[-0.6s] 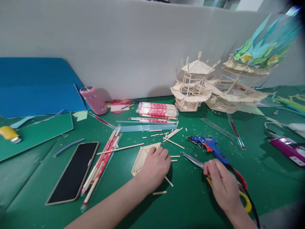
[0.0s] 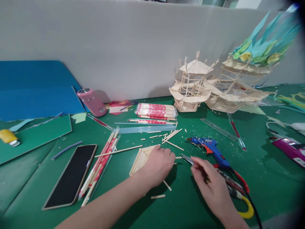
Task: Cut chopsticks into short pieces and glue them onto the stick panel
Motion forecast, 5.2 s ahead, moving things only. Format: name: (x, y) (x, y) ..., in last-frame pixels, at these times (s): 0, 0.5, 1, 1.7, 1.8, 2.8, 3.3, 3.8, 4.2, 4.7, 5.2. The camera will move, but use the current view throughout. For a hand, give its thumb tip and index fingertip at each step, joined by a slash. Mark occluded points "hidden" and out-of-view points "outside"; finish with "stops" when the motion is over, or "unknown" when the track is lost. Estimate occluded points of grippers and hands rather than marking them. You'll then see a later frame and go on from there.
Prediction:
short chopstick piece: (177, 158) (180, 171) (182, 191) (181, 195) stops
longer bare chopstick piece: (173, 136) (173, 136) (173, 136) (176, 133) (176, 133) (181, 164) (161, 179) (158, 176) stops
left hand: (170, 161)/(170, 163) (165, 174)/(162, 179) (145, 141)/(146, 141) (172, 139)/(172, 133) (174, 138)/(174, 132) (161, 195)/(165, 193) (145, 181)/(151, 175) stops
right hand: (194, 170)/(191, 161) (186, 169)/(184, 176) (184, 184)/(180, 179) (185, 183)/(179, 178) (185, 182)/(179, 178) (183, 178)/(175, 168) (172, 180)/(167, 180) (171, 179)/(165, 177) stops

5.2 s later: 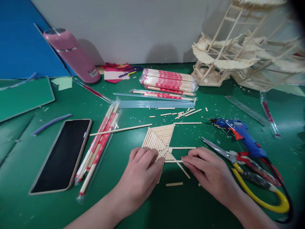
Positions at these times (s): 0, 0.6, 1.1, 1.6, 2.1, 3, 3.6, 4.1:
left hand: (158, 166)/(166, 161) (158, 172)/(169, 165) (162, 171)/(170, 165) (160, 173)/(168, 168) (155, 169)/(164, 167) (164, 163)/(170, 164) (165, 161)/(170, 164) (165, 161)/(169, 165)
right hand: (189, 164)/(182, 163) (188, 163)/(181, 161) (186, 162)/(180, 160) (182, 163)/(176, 161) stops

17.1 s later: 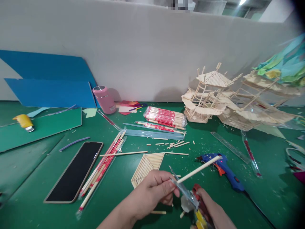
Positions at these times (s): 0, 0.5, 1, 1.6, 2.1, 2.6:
scissors with red and yellow handles: hidden hidden (203, 192) (214, 196) stops
longer bare chopstick piece: (198, 169) (171, 141) (188, 187) (168, 192) (183, 206) (171, 157)
left hand: (177, 181)/(179, 198) (163, 163)/(164, 178) (174, 190)/(176, 195) (158, 200)/(164, 201) (165, 190)/(166, 207) (168, 192)/(173, 199)

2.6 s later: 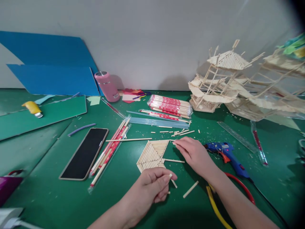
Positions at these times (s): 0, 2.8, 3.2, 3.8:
blue hot glue gun: (226, 153) (193, 184) stops
longer bare chopstick piece: (175, 144) (181, 151) stops
left hand: (173, 175)/(177, 180) (151, 165)/(155, 165) stops
right hand: (178, 146)/(173, 146) (197, 201)/(193, 191) (200, 197)/(195, 194) (203, 194)/(196, 193)

